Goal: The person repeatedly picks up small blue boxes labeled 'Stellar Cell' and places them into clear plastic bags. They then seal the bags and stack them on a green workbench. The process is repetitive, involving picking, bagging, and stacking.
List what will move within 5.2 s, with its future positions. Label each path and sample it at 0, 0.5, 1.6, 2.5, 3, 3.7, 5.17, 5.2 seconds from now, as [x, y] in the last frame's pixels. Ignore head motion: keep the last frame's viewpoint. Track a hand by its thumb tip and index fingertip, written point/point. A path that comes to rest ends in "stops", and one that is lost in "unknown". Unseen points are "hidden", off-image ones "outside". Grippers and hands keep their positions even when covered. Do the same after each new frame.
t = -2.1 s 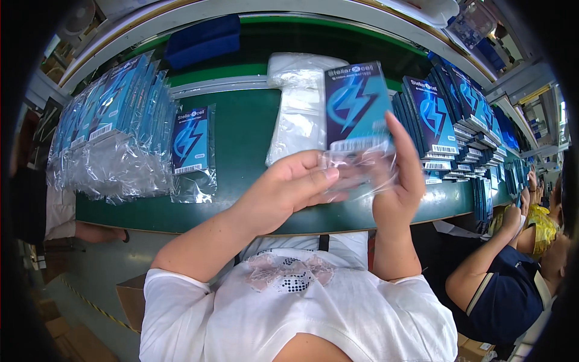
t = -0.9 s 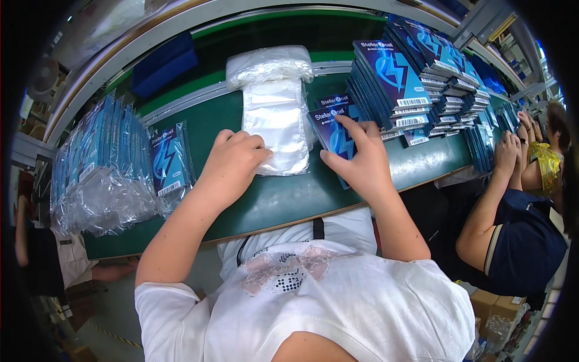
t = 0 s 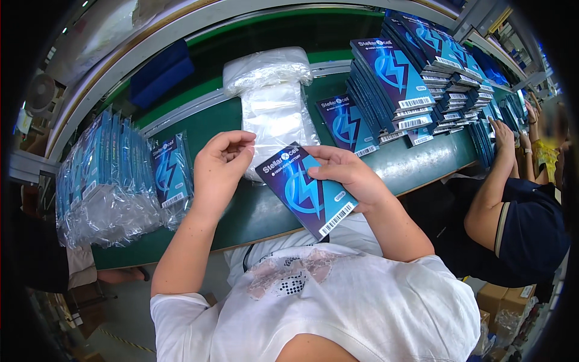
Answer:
blue Stellar Cell box: [306, 190] [295, 171] [205, 146] [166, 169] stops
blue Stellar Cell box: [347, 125] [347, 125] [347, 125] [336, 179] [300, 196] [302, 182] [259, 161] [259, 160]
clear plastic bag: [274, 134] [277, 133] [205, 160] [172, 181] stops
clear plastic bag: hidden hidden hidden [275, 141] [274, 130] [275, 137] [256, 155] [256, 155]
left hand: [253, 150]/[254, 137] [264, 162]/[262, 145] [188, 180]/[180, 146] [256, 163]/[265, 146] [260, 167]/[262, 158] [257, 157]/[261, 142] [258, 151]/[274, 133] [255, 148]/[273, 131]
right hand: [312, 171]/[298, 154] [304, 155]/[303, 145] [311, 146]/[311, 111] [343, 156]/[330, 146] [307, 176]/[290, 158] [311, 164]/[309, 140] [286, 186]/[290, 146] [285, 194]/[293, 141]

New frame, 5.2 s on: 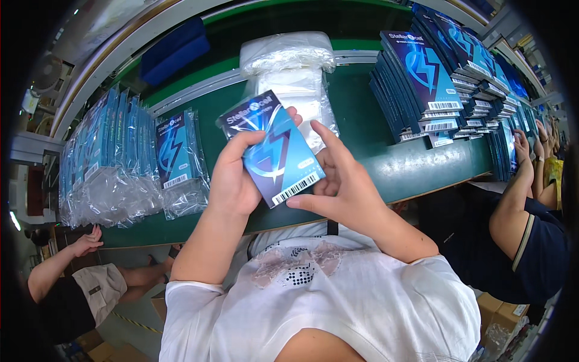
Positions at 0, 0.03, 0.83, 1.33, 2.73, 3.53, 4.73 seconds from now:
blue Stellar Cell box: [273, 149] [273, 149] [275, 134] [183, 140] [172, 152] stops
clear plastic bag: [270, 143] [270, 143] [286, 139] [185, 155] [176, 165] stops
left hand: [273, 139]/[290, 120] [270, 135]/[290, 118] [283, 181]/[287, 176] [158, 171]/[185, 149] [181, 220]/[202, 224] [171, 215]/[190, 207] [364, 30]/[377, 59]
right hand: [300, 178]/[307, 136] [299, 186]/[311, 130] [339, 149]/[351, 139] [205, 228]/[198, 214] [184, 105]/[213, 94] [203, 152]/[214, 112] [394, 146]/[408, 122]

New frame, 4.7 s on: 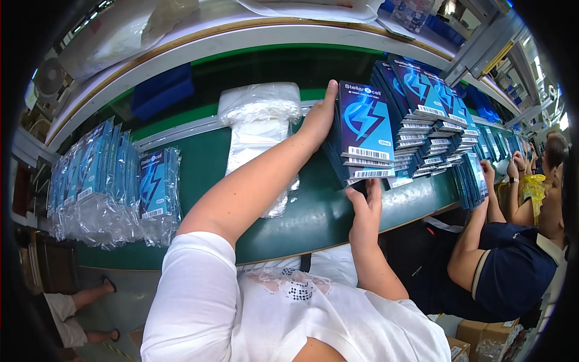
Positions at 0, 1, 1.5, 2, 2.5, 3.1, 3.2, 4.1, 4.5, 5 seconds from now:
blue Stellar Cell box: [365, 120] [354, 106] [352, 101] [294, 211] [269, 222] [271, 211] [267, 214] [221, 229] [152, 182] [151, 185]
blue Stellar Cell box: hidden hidden hidden [362, 122] [362, 122] [362, 122] [362, 122] [362, 122] [362, 122] [354, 112]
clear plastic bag: hidden [241, 177] [255, 172] [258, 175] [258, 162] [261, 170] [260, 171] [233, 238] [158, 193] [156, 199]
stack of blue boxes: [359, 140] [342, 135] [346, 137] stops
left hand: [330, 82]/[343, 108] [258, 187]/[258, 175] [239, 206]/[245, 198] [236, 185]/[240, 174] [229, 175]/[231, 171] [246, 209]/[251, 189] [244, 203]/[242, 193] [218, 199]/[241, 192] [169, 194]/[157, 174] [234, 187]/[241, 178]
right hand: [351, 190]/[367, 167] [373, 150]/[355, 100] [346, 114]/[375, 79] [306, 187]/[286, 179] [270, 207]/[258, 184] [281, 196]/[287, 195] [282, 199]/[287, 203] [234, 246]/[218, 228] [248, 230]/[233, 203] [338, 127]/[370, 97]

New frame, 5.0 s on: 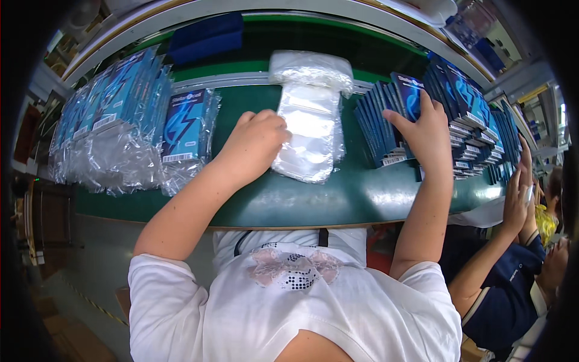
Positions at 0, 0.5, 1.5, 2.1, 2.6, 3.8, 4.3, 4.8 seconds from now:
blue Stellar Cell box: [412, 101] [385, 154] [332, 168] [314, 146] [315, 168] [193, 120] stops
blue Stellar Cell box: hidden [418, 121] [418, 121] [418, 121] [418, 121] [391, 140] [331, 118] [310, 101]
clear plastic bag: [308, 134] [309, 136] [303, 125] [304, 129] [312, 172] [202, 132] stops
left hand: [277, 145]/[286, 138] [283, 150]/[295, 137] [289, 132]/[290, 126] [302, 120]/[308, 108] [289, 147]/[314, 152] [299, 160]/[307, 141] [325, 155]/[317, 128] [288, 127]/[304, 127]
right hand: [393, 111]/[424, 93] [409, 125]/[368, 119] [339, 154]/[336, 135] [330, 157]/[328, 146] [333, 165]/[322, 152] [410, 114]/[370, 117] [348, 117]/[346, 105] [324, 145]/[320, 122]

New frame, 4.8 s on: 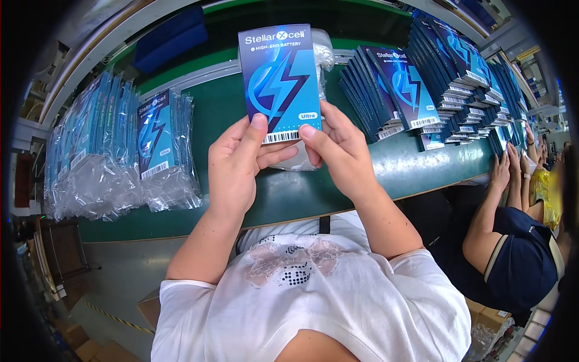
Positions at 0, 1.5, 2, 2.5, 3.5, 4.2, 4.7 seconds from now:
blue Stellar Cell box: [280, 83] [326, 168] [284, 171] [308, 169] [299, 45] [166, 120] [156, 132]
blue Stellar Cell box: [404, 88] [404, 88] [404, 88] [404, 88] [404, 88] [404, 88] [395, 76]
clear plastic bag: hidden [298, 109] [298, 107] [292, 109] [303, 78] [166, 139] [164, 148]
clear plastic bag: hidden hidden hidden hidden hidden [312, 125] [298, 131]
left hand: [260, 117]/[281, 113] [253, 143]/[264, 128] [256, 135]/[259, 125] [250, 135]/[254, 127] [281, 140]/[294, 116] [170, 150]/[152, 121] [288, 189]/[308, 174]
right hand: [305, 129]/[299, 103] [329, 156]/[304, 134] [290, 159]/[271, 136] [302, 158]/[297, 122] [328, 99]/[349, 41] [357, 138]/[362, 66] [382, 86]/[411, 56]

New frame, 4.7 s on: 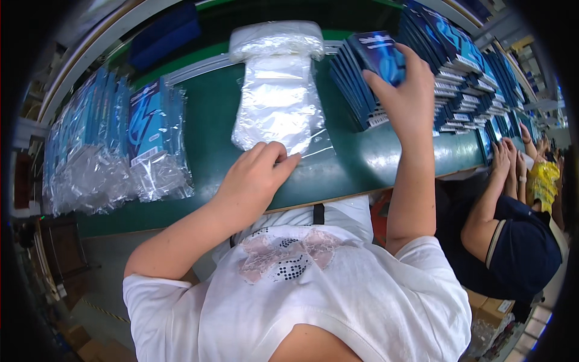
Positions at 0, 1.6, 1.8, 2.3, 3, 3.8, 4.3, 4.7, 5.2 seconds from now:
blue Stellar Cell box: [385, 63] [282, 139] [310, 81] [205, 94] [144, 114] stops
clear plastic bag: [285, 118] [272, 113] [311, 104] [199, 110] [151, 131] stops
flat stack of clear plastic bags: [279, 107] [279, 107] [279, 107] [279, 107] [288, 105] [296, 102] [292, 84] [293, 95] [293, 96]
folded bundle of plastic bags: [276, 41] [276, 41] [276, 41] [276, 41] [276, 41] [271, 41] [279, 23] [270, 39] [280, 39]
left hand: [278, 177]/[298, 161] [259, 126]/[265, 109] [286, 155]/[307, 146] [178, 141]/[168, 98] [284, 120]/[259, 96] [304, 156]/[314, 126] [305, 144]/[304, 106] [304, 142]/[303, 106] [265, 121]/[280, 110]
right hand: [370, 74]/[400, 44] [292, 171]/[298, 131] [321, 132]/[337, 80] [266, 192]/[248, 157] [312, 118]/[336, 95] [286, 49]/[275, 16] [292, 11]/[292, 11] [291, 49]/[290, 23] [367, 61]/[392, 35]

